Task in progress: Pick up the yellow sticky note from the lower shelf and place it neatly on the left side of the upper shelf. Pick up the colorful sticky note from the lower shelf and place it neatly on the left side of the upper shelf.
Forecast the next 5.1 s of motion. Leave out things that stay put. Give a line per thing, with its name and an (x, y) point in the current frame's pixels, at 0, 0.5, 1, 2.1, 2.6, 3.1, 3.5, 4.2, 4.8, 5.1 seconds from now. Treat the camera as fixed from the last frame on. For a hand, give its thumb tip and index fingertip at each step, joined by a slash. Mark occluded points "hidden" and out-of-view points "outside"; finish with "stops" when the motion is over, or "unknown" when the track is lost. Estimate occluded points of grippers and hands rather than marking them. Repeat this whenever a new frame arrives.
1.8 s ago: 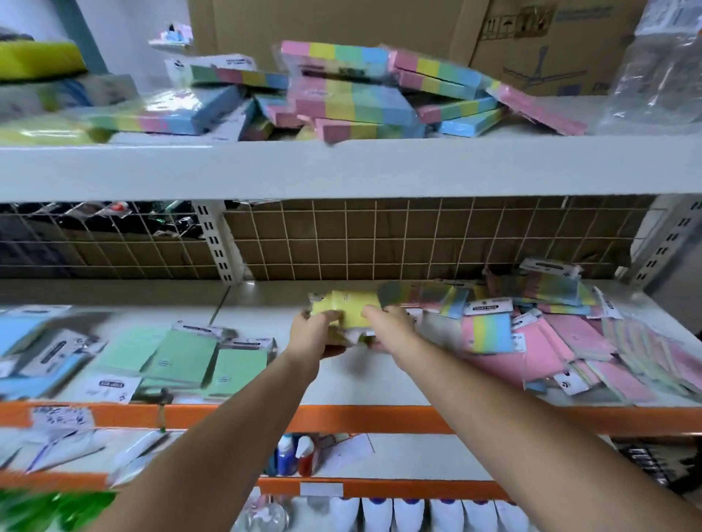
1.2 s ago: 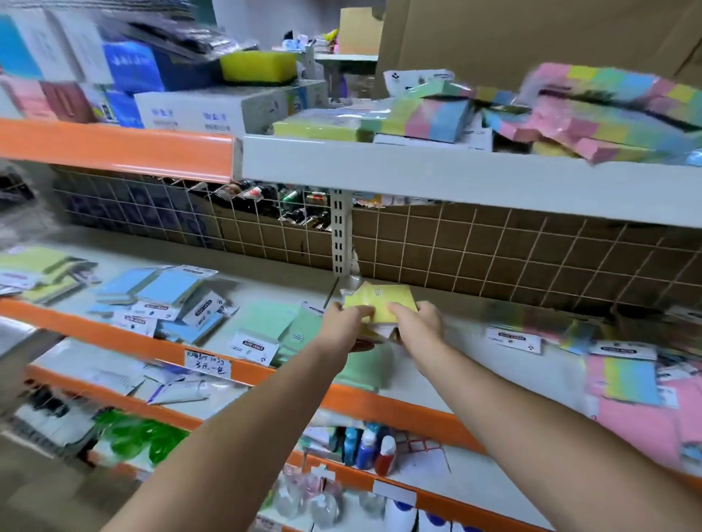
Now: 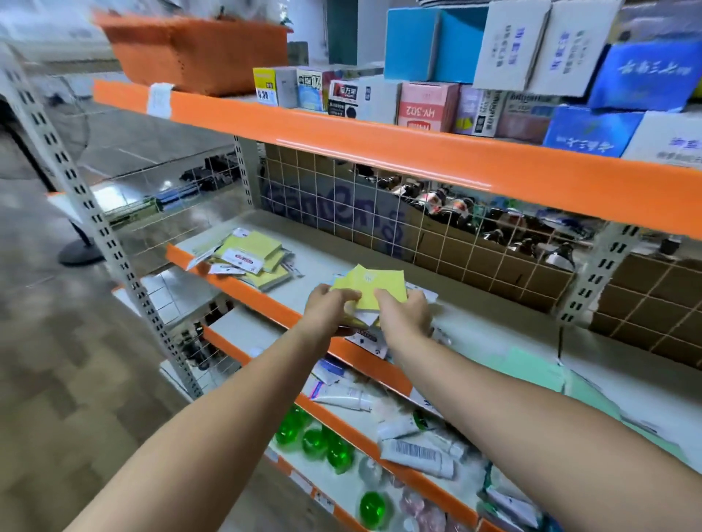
stack of yellow sticky note packs: (371, 291) (317, 267) (267, 236) (253, 250) (252, 249) (252, 247) (261, 252) (261, 252) (261, 252) hidden
left hand: (358, 304)/(346, 291) (308, 267)/(292, 266) (233, 232)/(236, 235) (225, 226)/(219, 229) (215, 221)/(219, 227) (220, 206)/(224, 212) (248, 202)/(256, 210) (340, 251)/(340, 257) (498, 355)/(497, 367) (634, 437)/(638, 455)
right hand: (381, 288)/(391, 293) (323, 265)/(327, 268) (269, 233)/(281, 239) (251, 239)/(271, 240) (250, 239)/(269, 234) (256, 235)/(273, 231) (275, 234)/(291, 231) (354, 262)/(354, 259) (531, 387)/(522, 379) (682, 478)/(664, 461)

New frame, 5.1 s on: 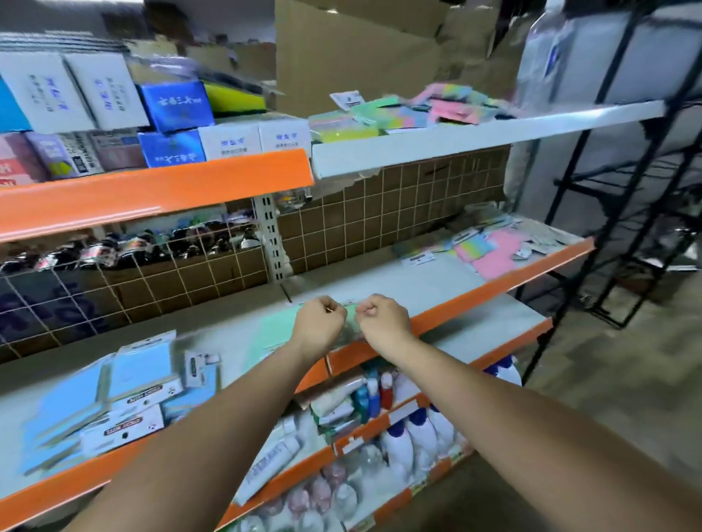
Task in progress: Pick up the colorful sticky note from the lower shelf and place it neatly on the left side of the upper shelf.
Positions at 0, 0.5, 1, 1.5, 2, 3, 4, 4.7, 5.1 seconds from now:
rainbow-striped sticky note pack: (472, 246) (472, 246) (472, 246) (472, 246) (472, 246) (464, 225) (401, 256) (403, 256) (405, 261)
left hand: (339, 310)/(345, 317) (417, 276)/(421, 283) (441, 266)/(442, 270) (454, 253)/(451, 258) (458, 253)/(454, 261) (463, 227)/(468, 233) (399, 259)/(393, 255) (401, 256)/(398, 253) (407, 266)/(402, 262)
right hand: (363, 311)/(355, 310) (439, 281)/(437, 279) (467, 271)/(463, 270) (475, 250)/(470, 251) (474, 246)/(489, 235) (478, 223)/(475, 222) (415, 241)/(435, 234) (418, 234)/(428, 240) (433, 239)/(432, 240)

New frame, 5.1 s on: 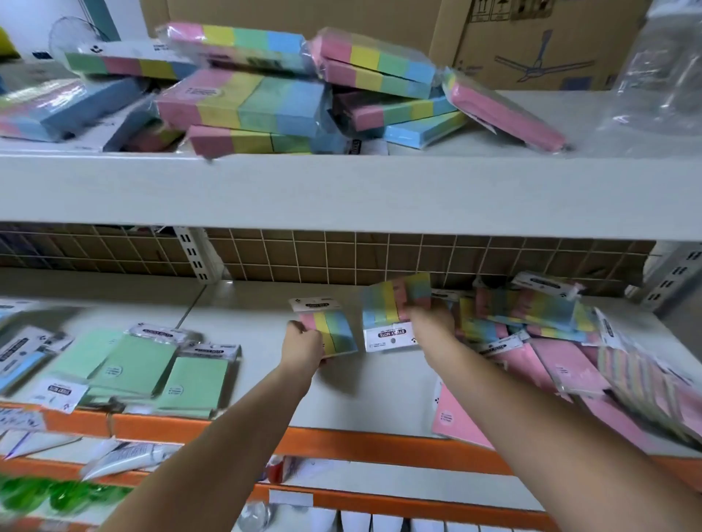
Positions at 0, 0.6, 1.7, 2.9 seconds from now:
rainbow-striped sticky note pack: (326, 328) (299, 344) (303, 360) (297, 369)
rainbow-striped sticky note pack: (393, 309) (330, 364) (325, 387) (326, 376)
left hand: (311, 340)/(313, 330) (308, 361)/(298, 362) (320, 377)/(279, 366) (437, 323)/(410, 304)
right hand: (404, 310)/(412, 308) (344, 376)/(362, 343) (373, 400)/(378, 401) (475, 384)/(476, 363)

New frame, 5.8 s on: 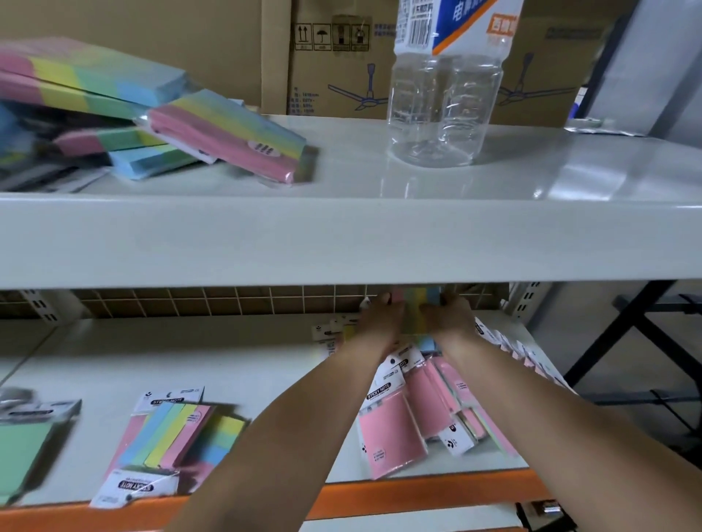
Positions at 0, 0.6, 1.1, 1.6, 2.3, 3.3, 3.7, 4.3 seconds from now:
rainbow-striped sticky note pack: (404, 313) (306, 340) (140, 436) (110, 427) (144, 450) stops
rainbow-striped sticky note pack: (419, 310) (314, 316) (159, 394) (215, 406) (212, 420) (206, 457) (230, 458) (230, 458)
left hand: (403, 304)/(408, 306) (288, 294)/(300, 306) (151, 383)/(178, 375) (108, 423)/(117, 408) (148, 422)/(130, 420) (168, 429)/(147, 419) (190, 391)/(170, 363) (354, 347)/(344, 355)
right hand: (426, 310)/(424, 303) (331, 307)/(334, 301) (194, 385)/(187, 369) (259, 383)/(254, 374) (247, 404)/(252, 397) (269, 442)/(290, 429) (276, 413)/(293, 395) (410, 335)/(421, 331)

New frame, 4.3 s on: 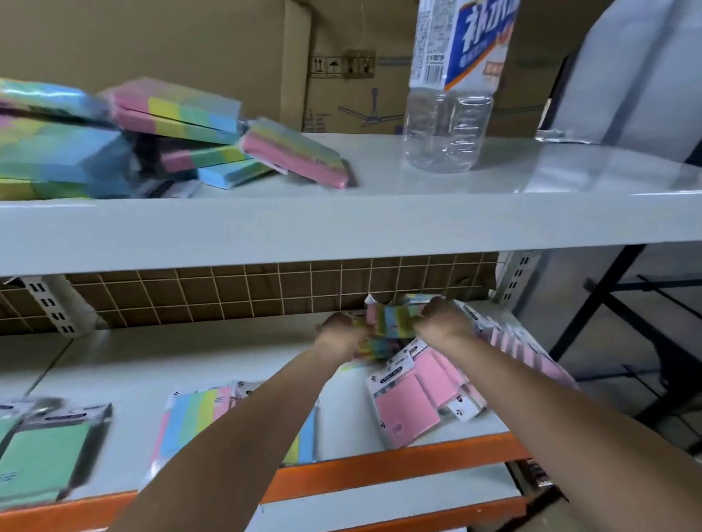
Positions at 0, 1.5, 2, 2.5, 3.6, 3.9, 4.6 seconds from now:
rainbow-striped sticky note pack: (389, 320) hidden hidden (345, 318) (173, 406) (172, 409) (120, 410)
rainbow-striped sticky note pack: (422, 314) (438, 318) (431, 311) (407, 310) (253, 397) (249, 407) (262, 412)
right hand: (417, 322)/(425, 318) (434, 299)/(435, 303) (438, 292)/(440, 297) (421, 281)/(423, 292) (279, 364)/(286, 371) (287, 372)/(286, 390) (297, 382)/(330, 367)

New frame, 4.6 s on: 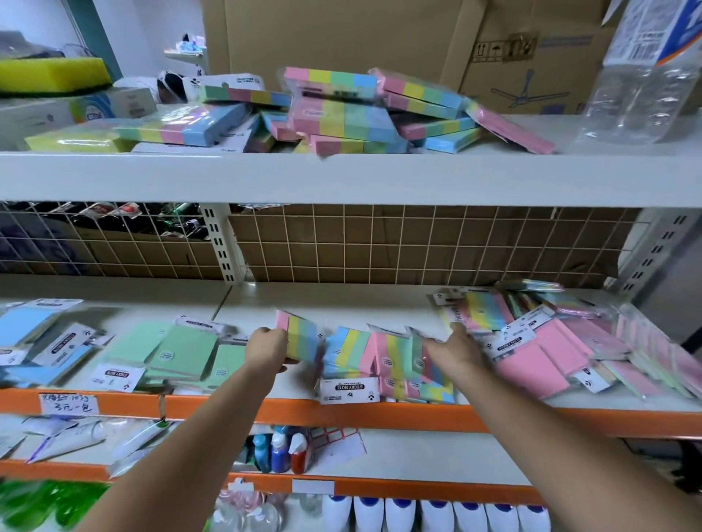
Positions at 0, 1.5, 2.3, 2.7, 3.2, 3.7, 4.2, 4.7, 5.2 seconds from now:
rainbow-striped sticky note pack: (297, 337) (349, 346) (343, 343) stops
rainbow-striped sticky note pack: (404, 355) (390, 352) stops
rainbow-striped sticky note pack: (484, 310) (484, 310) (484, 310) (484, 310) (484, 310) (483, 308) (478, 301) (448, 302) (428, 305)
striped sticky note pack with white header: (450, 304) (450, 304) (450, 304) (450, 304) (450, 304) (454, 300) (445, 291) (409, 290) (370, 289)
left hand: (277, 339)/(283, 339) (344, 326)/(321, 331) (332, 317)/(314, 322) (385, 305)/(369, 297) (449, 311)/(443, 317) (462, 315)/(478, 314) (460, 298)/(469, 302) (418, 299)/(425, 302) (376, 297)/(373, 295)
right hand: (427, 337)/(452, 330) (435, 360)/(432, 364) (450, 356)/(445, 346) (454, 352)/(448, 355) (505, 293)/(507, 297) (491, 308)/(504, 293) (472, 309)/(483, 307) (435, 306)/(439, 306) (423, 311)/(426, 306)

